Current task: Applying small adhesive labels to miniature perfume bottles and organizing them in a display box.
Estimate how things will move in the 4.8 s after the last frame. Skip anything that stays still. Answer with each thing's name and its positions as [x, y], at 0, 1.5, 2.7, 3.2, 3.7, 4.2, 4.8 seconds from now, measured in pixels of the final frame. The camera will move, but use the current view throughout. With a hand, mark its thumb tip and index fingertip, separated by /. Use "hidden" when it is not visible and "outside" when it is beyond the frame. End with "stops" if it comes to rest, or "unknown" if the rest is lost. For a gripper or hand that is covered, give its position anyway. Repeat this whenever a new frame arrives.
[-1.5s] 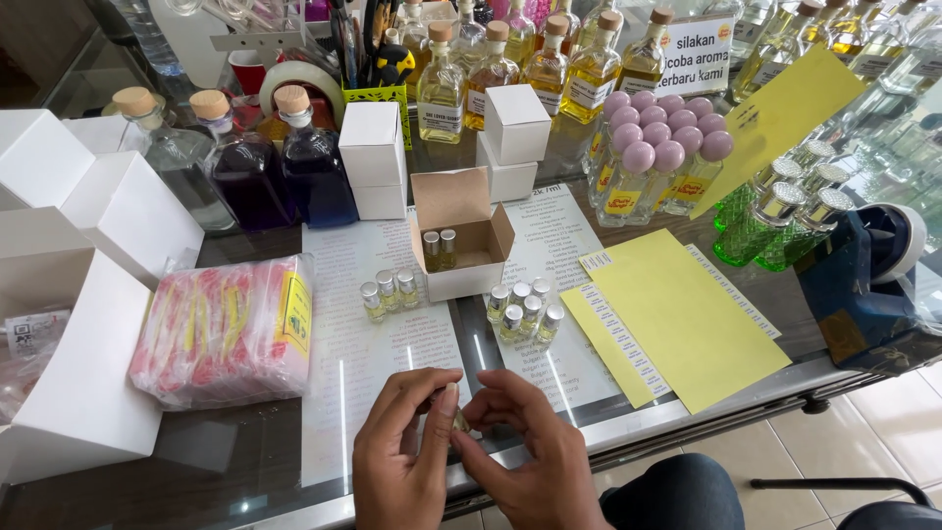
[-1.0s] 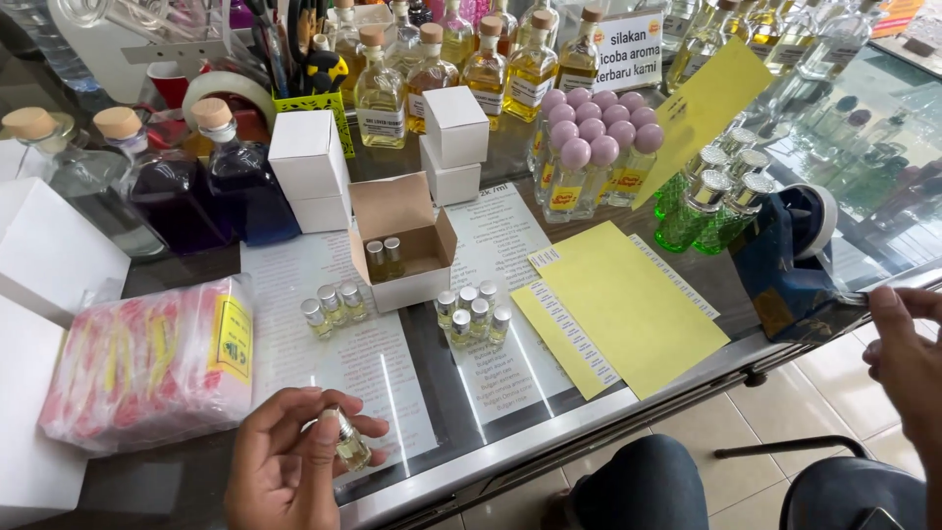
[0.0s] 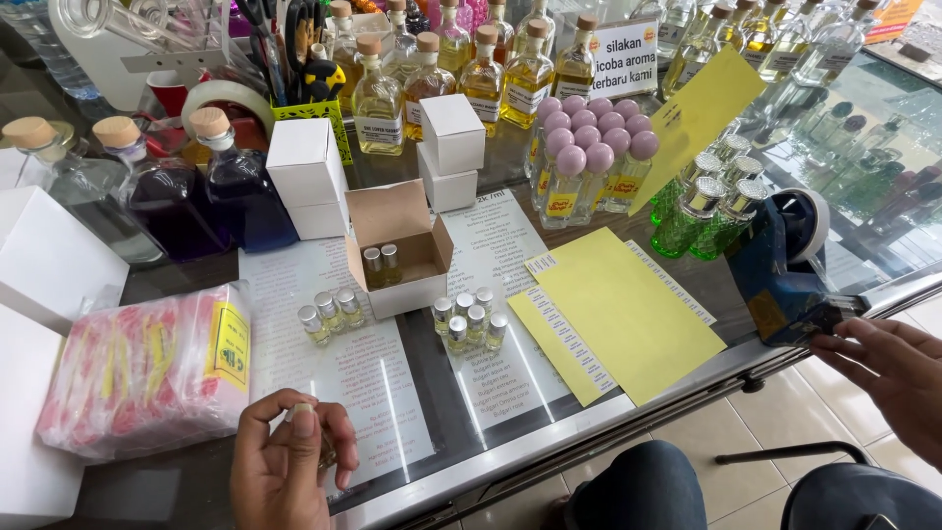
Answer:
mini perfume bottle with silver cap: [324, 446] [353, 430] [361, 426] [373, 426] [372, 368] [362, 325] hidden
left hand: [312, 411]/[314, 412] [327, 404]/[388, 401] [338, 411]/[362, 393] [361, 402]/[336, 383] [302, 372]/[280, 327] [326, 314]/[296, 267] [382, 307]/[376, 274]
right hand: [852, 321]/[837, 326] [385, 414]/[366, 355] [358, 452]/[369, 427] [367, 431]/[375, 410] [360, 386]/[377, 356] [364, 343]/[375, 322] [656, 380]/[653, 367]

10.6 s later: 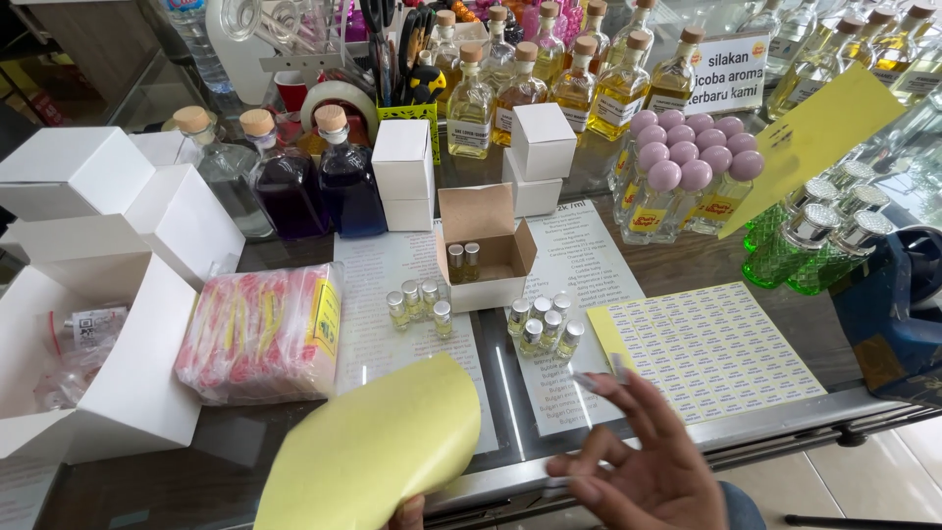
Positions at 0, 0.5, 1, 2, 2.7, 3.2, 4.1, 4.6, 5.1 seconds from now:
mini perfume bottle with silver cap: [456, 262] [456, 262] [456, 262] [475, 259] [496, 360] [496, 428] [499, 442] [483, 423] [506, 465]
yellow label backing sheet: hidden [742, 326] [723, 308] [689, 348] stops
small white adhesive label: [556, 483] [668, 427] [766, 377] [664, 333] [555, 425] [517, 455] hidden hidden [522, 505]
small white adhesive label: hidden hidden [765, 328] [664, 303] [549, 375] [523, 397] [515, 410] [522, 389] [497, 393]
small white adhesive label: [584, 381] [710, 336] [837, 291] [716, 271] [590, 331] [539, 350] [529, 366] [538, 352] [492, 338]
small white adhesive label: [618, 367] [754, 334] [899, 299] [732, 275] [623, 318] [570, 321] [555, 343] [538, 323] [519, 300]

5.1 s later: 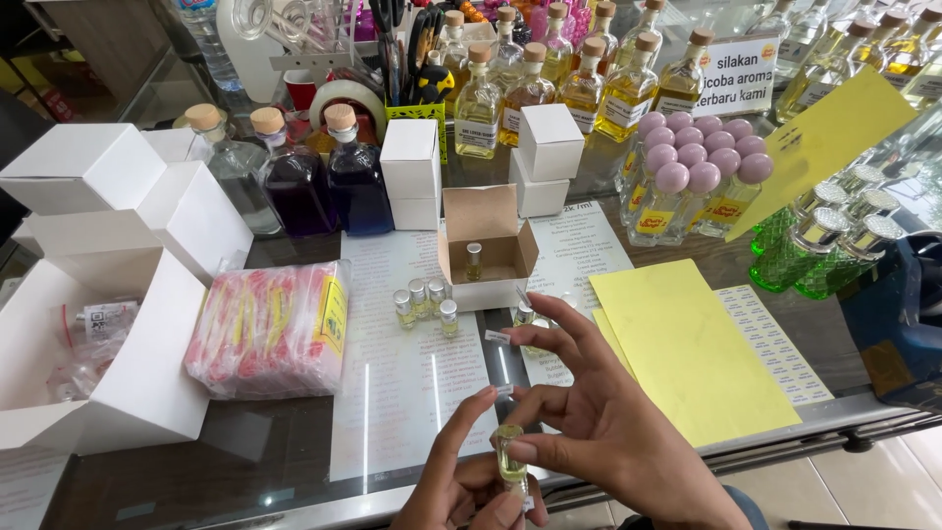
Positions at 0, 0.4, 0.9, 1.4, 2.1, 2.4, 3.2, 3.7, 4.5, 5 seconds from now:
mini perfume bottle with silver cap: [511, 462] [517, 446] [511, 468] [506, 455] [508, 459] [514, 462] [498, 438] [474, 385] [478, 393] [481, 379]
small white adhesive label: [525, 503] hidden hidden hidden hidden hidden hidden hidden [489, 394] [496, 374]
small white adhesive label: [502, 390] [543, 369] [534, 399] [522, 399] [513, 410] [515, 415] [541, 395] [609, 400] [606, 369] [606, 367]
small white adhesive label: [497, 336] [522, 343] [552, 353] [541, 357] [529, 363] [531, 363] [557, 344] [638, 312] [641, 304] [641, 304]
small white adhesive label: [524, 299] [548, 325] [578, 357] [568, 353] [557, 349] [561, 349] [585, 336] [669, 313] [660, 307] [657, 308]
left hand: [518, 493]/[494, 392] [521, 485]/[503, 389] [494, 481]/[495, 450] [492, 460]/[496, 438] [497, 470]/[494, 428] [501, 474]/[507, 456] [485, 446]/[487, 427] [469, 383]/[473, 380] [483, 390]/[489, 370] [498, 405]/[489, 339]
right hand: [511, 445]/[527, 299] [522, 448]/[558, 327] [536, 493]/[587, 362] [527, 474]/[578, 353] [531, 479]/[565, 351] [536, 481]/[570, 352] [563, 466]/[592, 343] [625, 409]/[672, 319] [630, 379]/[666, 312] [629, 378]/[663, 314]

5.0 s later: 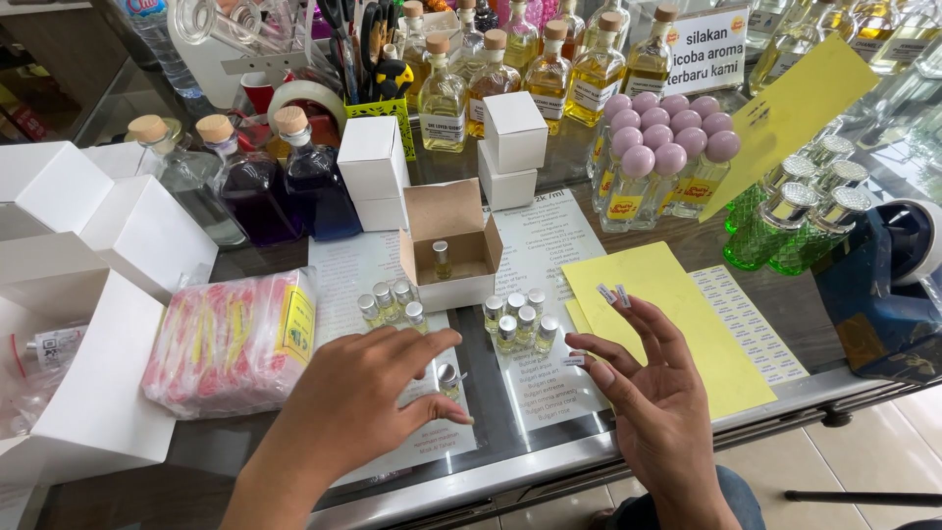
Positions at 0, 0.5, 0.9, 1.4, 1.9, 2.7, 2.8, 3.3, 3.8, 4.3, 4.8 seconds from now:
mini perfume bottle with silver cap: [440, 259] [442, 246] [444, 235] [491, 389] [501, 415] [508, 429] [505, 430] [520, 440] [534, 464] [530, 466] [524, 466]
small white adhesive label: [574, 359] [586, 350] [591, 349] [561, 394] [521, 455] [530, 479] [531, 481] [535, 492] [527, 504] [516, 519] hidden
small white adhesive label: [606, 293] [626, 288] [631, 286] [607, 311] [605, 321] [614, 326] [614, 328] [547, 313] [545, 343] [535, 339] [520, 357]
small white adhesive label: [623, 296] [644, 292] [650, 291] [641, 327] [641, 329] [643, 347] [641, 352] [591, 295] [593, 331] [580, 327] [553, 357]
left hand: [464, 406]/[453, 338] [421, 247]/[436, 258] [441, 241]/[428, 239] [473, 424]/[467, 426] [501, 464]/[492, 469] [511, 480]/[495, 468] [509, 479]/[492, 464] [519, 476]/[508, 469] [513, 498]/[509, 472] [510, 497]/[504, 493] [506, 499]/[498, 487]
right hand: [597, 370]/[629, 302] [636, 356]/[647, 298] [639, 358]/[655, 299] [555, 447]/[656, 342] [536, 458]/[650, 341] [534, 469]/[650, 357] [532, 470]/[650, 360] [545, 443]/[604, 304] [539, 485]/[602, 335] [536, 487]/[592, 332] [513, 517]/[558, 360]

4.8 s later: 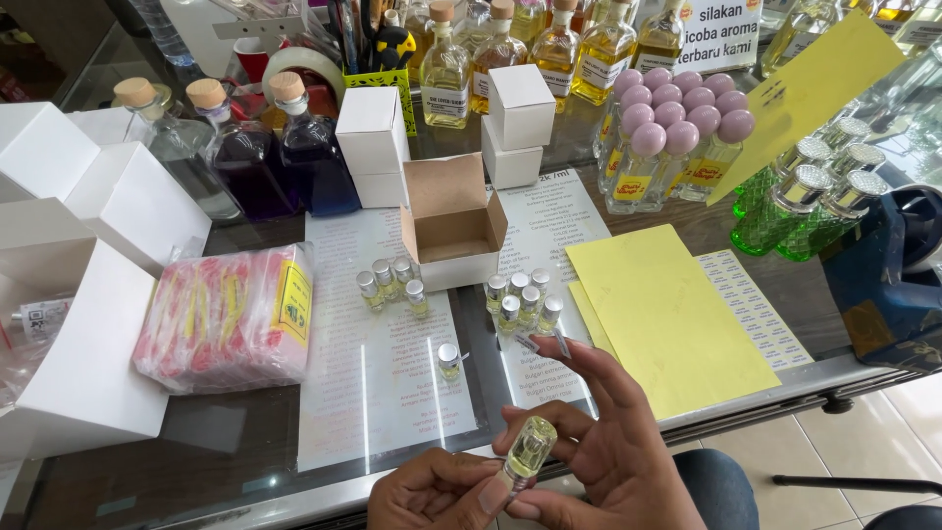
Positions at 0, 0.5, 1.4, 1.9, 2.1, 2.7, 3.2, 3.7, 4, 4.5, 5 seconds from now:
mini perfume bottle with silver cap: [527, 453] [547, 487] [567, 477] [564, 474] [562, 469] [563, 460] [556, 448] [475, 430] [381, 379] [390, 370] [395, 364]
small white adhesive label: [527, 343] [530, 354] [570, 373] [565, 368] [564, 366] [567, 363] [562, 360] [575, 366] [664, 375] [721, 371] [721, 363]
small white adhesive label: [562, 343] [587, 365] [629, 349] [618, 345] [615, 343] [620, 336] [608, 328] [613, 331] [700, 334] [757, 336] [753, 328]
left hand: [507, 485]/[498, 474] [517, 510]/[502, 521] [484, 524]/[503, 477] [550, 507]/[535, 487] [537, 491]/[525, 475] [542, 487]/[529, 467] [541, 478]/[527, 453] [463, 462]/[448, 430] [354, 392]/[372, 373] [369, 376]/[373, 370] [377, 387]/[405, 331]
right hand: [517, 506]/[567, 346] outside/[594, 369] [560, 505]/[637, 351] [556, 498]/[626, 351] [552, 494]/[624, 348] [555, 485]/[630, 342] [554, 466]/[617, 335] [604, 416]/[623, 336] [694, 412]/[710, 340] [760, 399]/[769, 343] [743, 390]/[763, 332]

